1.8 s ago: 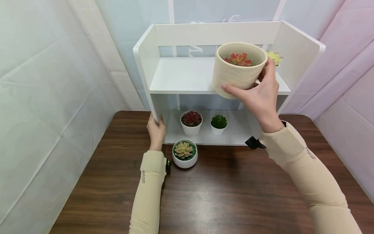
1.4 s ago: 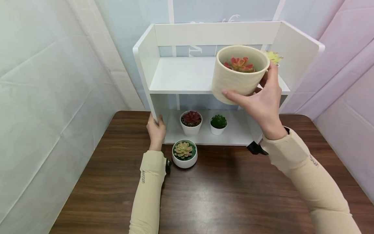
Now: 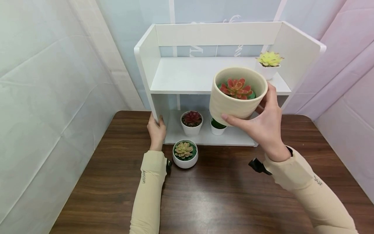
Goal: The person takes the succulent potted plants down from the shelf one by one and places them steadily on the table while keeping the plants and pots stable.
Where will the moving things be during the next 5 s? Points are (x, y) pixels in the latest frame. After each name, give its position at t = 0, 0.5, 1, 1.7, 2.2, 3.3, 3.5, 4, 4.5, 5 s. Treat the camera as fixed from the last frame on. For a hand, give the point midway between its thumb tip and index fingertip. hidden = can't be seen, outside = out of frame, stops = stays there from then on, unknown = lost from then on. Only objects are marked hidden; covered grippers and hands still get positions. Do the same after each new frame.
large cream pot with red-orange succulent: (237, 95) (234, 103) (231, 112) (229, 119) (228, 127) (224, 134) (224, 136) (222, 139) (221, 142) (219, 144)
right hand: (242, 98) (239, 107) (237, 115) (236, 124) (234, 131) (230, 138) (230, 140) (229, 143) (227, 146) (226, 147)

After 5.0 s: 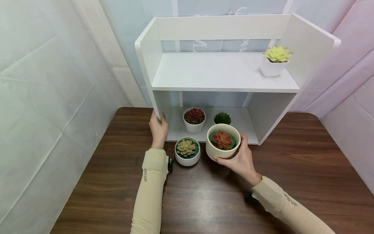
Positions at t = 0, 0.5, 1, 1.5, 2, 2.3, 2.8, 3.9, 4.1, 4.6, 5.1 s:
right hand: (229, 146) (228, 146) (226, 147) (226, 147) (226, 148) (226, 149) (227, 150) (229, 149) (229, 147) (231, 133) (233, 120)

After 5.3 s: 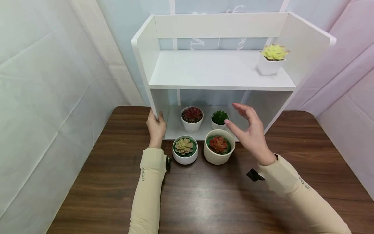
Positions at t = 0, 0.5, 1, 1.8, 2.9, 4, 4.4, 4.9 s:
right hand: (234, 114) (242, 105) (251, 95) (267, 77) (279, 67) (278, 60) (274, 59) (273, 59)

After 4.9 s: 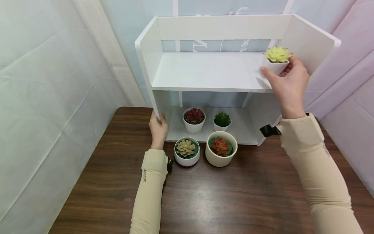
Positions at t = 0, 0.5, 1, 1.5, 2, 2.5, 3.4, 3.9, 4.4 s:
small square white pot with yellow-green succulent: (276, 62) (276, 62) (276, 62) (276, 62) (277, 62) (278, 64) (279, 68) (279, 70) (278, 75)
right hand: (276, 61) (278, 61) (279, 61) (281, 60) (282, 60) (282, 62) (282, 67) (282, 72) (281, 77)

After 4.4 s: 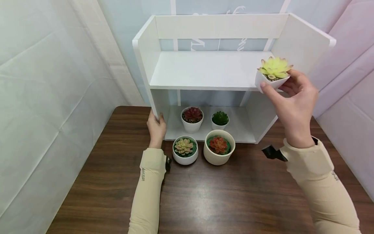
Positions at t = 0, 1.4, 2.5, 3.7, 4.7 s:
small square white pot with yellow-green succulent: (273, 73) (271, 94) (264, 112) (257, 127) (254, 138)
right hand: (276, 75) (275, 97) (269, 115) (263, 130) (260, 140)

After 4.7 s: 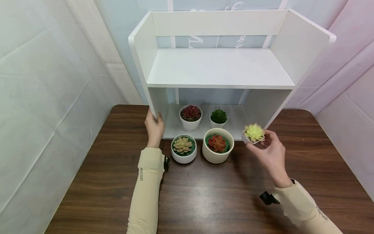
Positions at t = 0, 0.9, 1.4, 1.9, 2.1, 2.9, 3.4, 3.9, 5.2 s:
small square white pot with yellow-green succulent: (253, 136) (251, 141) (251, 143) (249, 145) (249, 146) (247, 148) stops
right hand: (259, 138) (256, 144) (256, 146) (256, 148) (255, 149) (253, 151) stops

